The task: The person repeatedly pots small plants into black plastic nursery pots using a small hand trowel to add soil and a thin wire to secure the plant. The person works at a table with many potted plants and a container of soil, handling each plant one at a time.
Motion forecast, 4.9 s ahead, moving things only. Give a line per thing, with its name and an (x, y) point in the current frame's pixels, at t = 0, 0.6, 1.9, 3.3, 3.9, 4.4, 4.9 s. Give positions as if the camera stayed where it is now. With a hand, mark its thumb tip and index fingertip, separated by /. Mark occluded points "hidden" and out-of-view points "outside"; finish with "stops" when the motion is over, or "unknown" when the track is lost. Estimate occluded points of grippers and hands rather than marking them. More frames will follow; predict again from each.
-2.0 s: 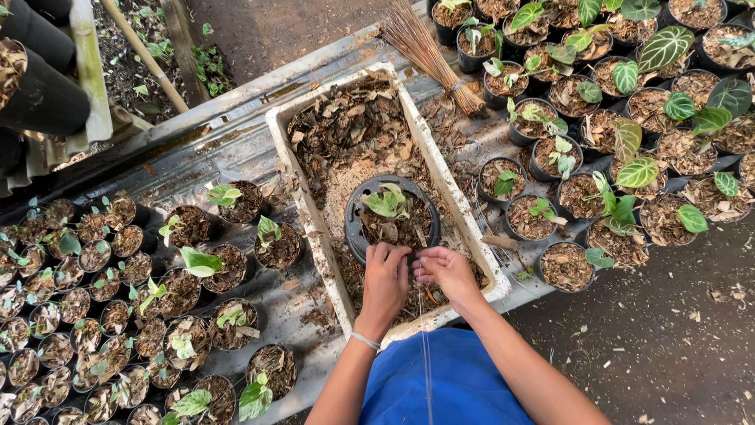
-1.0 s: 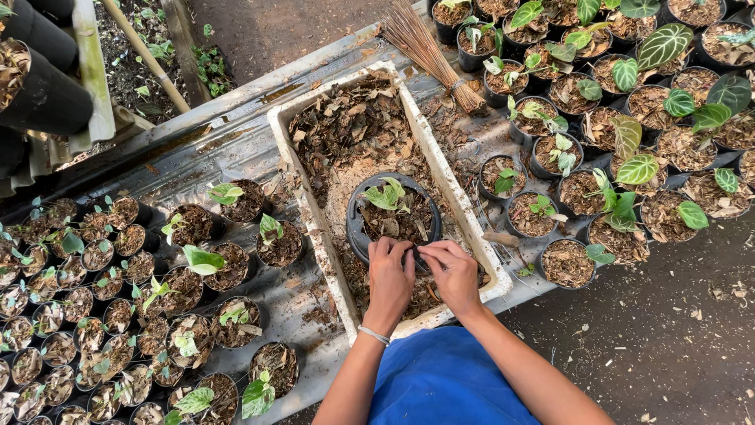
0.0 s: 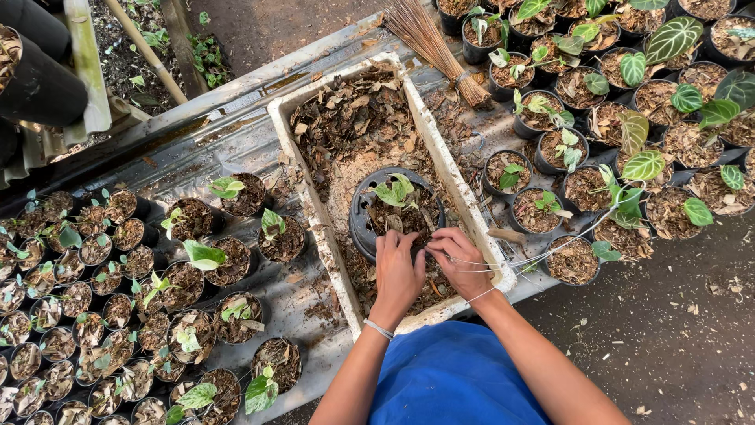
thin wire hanger: (531, 259) (491, 212) (448, 212) (391, 160) hidden hidden (358, 161)
left hand: (421, 253)/(415, 234) (420, 251)/(417, 236) (423, 247)/(423, 235) (426, 247)/(422, 237) (434, 262)/(430, 243) (425, 237)/(424, 235) (422, 233)/(420, 234)
right hand: (431, 252)/(431, 245) (428, 246)/(430, 238) (437, 240)/(439, 227) (428, 246)/(426, 236) (428, 248)/(425, 227) (423, 253)/(431, 222) (432, 246)/(435, 226)

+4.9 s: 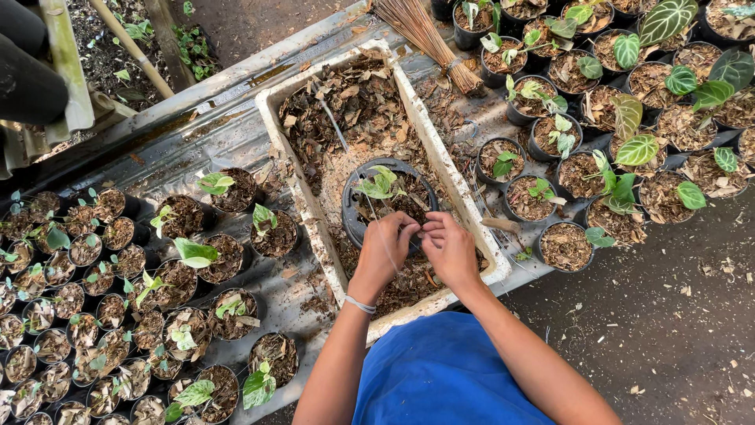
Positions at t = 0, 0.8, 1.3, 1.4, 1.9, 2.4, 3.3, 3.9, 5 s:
small black pot with seedling: (392, 203) (392, 203) (393, 203) (394, 203) (391, 202) (391, 203) (393, 201) (395, 207) (376, 195)
thin wire hanger: (348, 153) (338, 153) (335, 156) (334, 158) (344, 150) (333, 161) (362, 136) (338, 116) (338, 116)
wooden-handled hand tool: (500, 224) (500, 224) (500, 224) (500, 224) (500, 224) (500, 224) (500, 224) (496, 226) (436, 247)
left hand: (414, 225)/(412, 225) (413, 221)/(409, 222) (415, 224)/(410, 226) (414, 224)/(410, 226) (414, 221)/(408, 225) (409, 223)/(408, 224) (409, 225)/(412, 218) (361, 207)/(364, 205) (373, 235)/(356, 225)
right hand: (426, 237)/(428, 217) (430, 222)/(431, 218) (432, 229)/(433, 221) (430, 231)/(431, 222) (422, 234)/(419, 222) (425, 234)/(419, 224) (424, 236)/(421, 227) (501, 230)/(507, 224) (453, 256)/(444, 248)

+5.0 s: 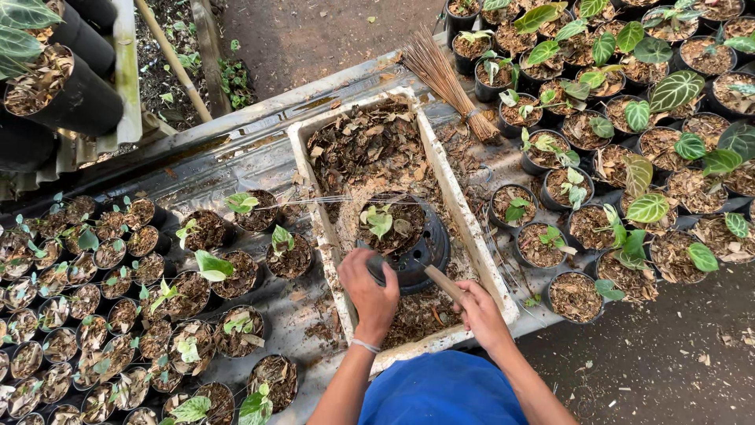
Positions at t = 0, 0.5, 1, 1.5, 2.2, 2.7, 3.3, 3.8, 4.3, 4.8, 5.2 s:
small black pot with seedling: (392, 227) (391, 222) (390, 214) (387, 202) (389, 203) (390, 200) stops
wooden-handled hand tool: (445, 283) (441, 281) (438, 264) (426, 242) (428, 240) (426, 234) (433, 234) (432, 230) (430, 226) (435, 223) (434, 220)
left hand: (385, 265)/(370, 254) (394, 255)/(395, 250) (402, 242)/(400, 234) (400, 221)/(398, 212) (405, 220)/(409, 211) (407, 217)/(409, 209) (408, 217)/(410, 210) (407, 214)/(410, 206) (408, 212)/(412, 204) stops
right hand: (462, 295)/(452, 286) (454, 294)/(448, 287) (445, 280)/(444, 257) (434, 261)/(436, 236) (436, 263)/(435, 238) (437, 258)/(434, 232) (440, 251)/(439, 235) (439, 246)/(438, 231) (441, 243)/(438, 224) (450, 250)/(437, 223) (442, 232)/(440, 222)

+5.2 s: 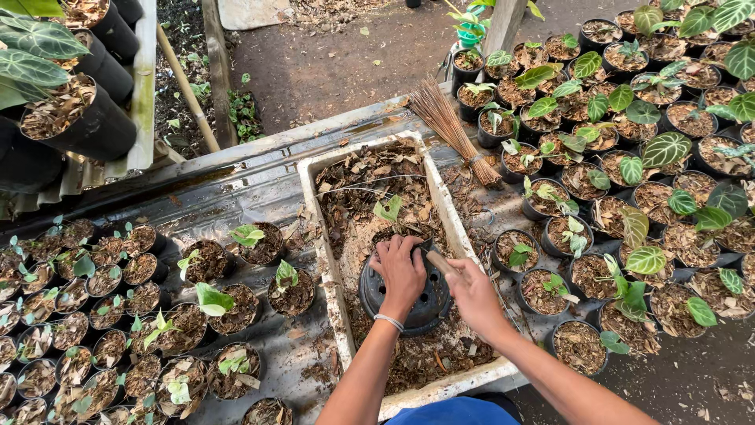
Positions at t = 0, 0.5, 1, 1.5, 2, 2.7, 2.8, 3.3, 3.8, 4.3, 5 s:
thin wire hanger: (368, 188) (368, 188) (368, 188) (368, 188) (368, 188) (368, 188) (368, 188) (368, 188) (368, 188) (368, 188) (395, 192)
wooden-handled hand tool: (441, 263) (440, 262) (441, 263) (440, 266) (438, 266) (455, 279) (471, 281) (505, 305) (498, 301) (511, 302) (511, 302)
left hand: (417, 251)/(419, 243) (416, 249)/(418, 242) (418, 252)/(421, 244) (416, 251)/(419, 243) (415, 249)/(416, 242) (419, 255)/(418, 245) (419, 257)/(418, 249) (419, 265)/(418, 257) (419, 265)/(419, 258) (422, 266)/(423, 259) (422, 275)/(425, 268)
right hand: (448, 275)/(446, 265) (448, 272)/(445, 265) (447, 284)/(447, 263) (448, 286)/(445, 265) (446, 273)/(445, 262) (460, 292)/(461, 277) (477, 300)/(479, 284) (509, 308)/(509, 306) (501, 300)/(501, 298) (481, 239)/(490, 248) (430, 239)/(430, 241)

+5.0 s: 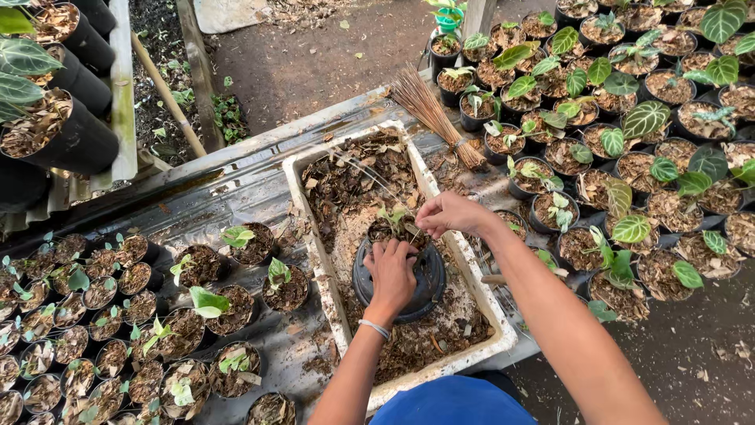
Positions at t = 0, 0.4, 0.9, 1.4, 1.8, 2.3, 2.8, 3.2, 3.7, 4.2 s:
small black pot with seedling: (396, 237) (392, 246) (392, 249) (392, 251) (393, 252) (395, 255) stops
thin wire hanger: (377, 181) (382, 197) (375, 189) (376, 195) (383, 191) (387, 175) hidden hidden hidden hidden
left hand: (411, 261)/(414, 253) (398, 260)/(399, 253) (402, 260)/(399, 253) (403, 260)/(397, 258) (405, 262)/(403, 257) (413, 270)/(412, 261) (419, 279)/(418, 266) (419, 284)/(419, 271) (413, 285)/(415, 278) (405, 293)/(404, 283)
right hand: (417, 225)/(417, 227) (422, 264)/(427, 262) (420, 255)/(425, 258) (417, 258)/(421, 263) (414, 266)/(417, 265) (423, 275)/(422, 268) (427, 272)/(429, 259) (428, 276)/(429, 271) (423, 279)/(426, 273) (413, 285)/(416, 280)

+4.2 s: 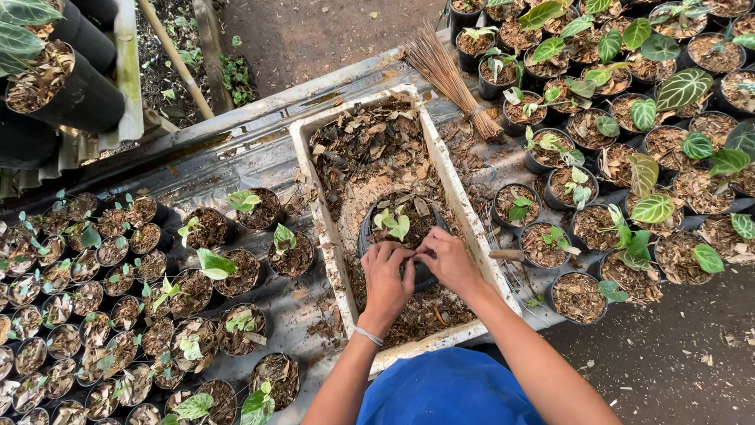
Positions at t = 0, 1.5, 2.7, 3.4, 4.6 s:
thin wire hanger: hidden (344, 163) (305, 199) hidden hidden
wooden-handled hand tool: (506, 254) (506, 254) (506, 254) (503, 261) (496, 274)
left hand: (409, 264)/(409, 254) (405, 245)/(404, 245) (379, 240)/(370, 228) (407, 250)/(390, 249) (389, 254)/(391, 242)
right hand: (419, 256)/(421, 251) (418, 246)/(418, 240) (448, 235)/(451, 222) (508, 260)/(509, 261) (502, 278)/(490, 287)

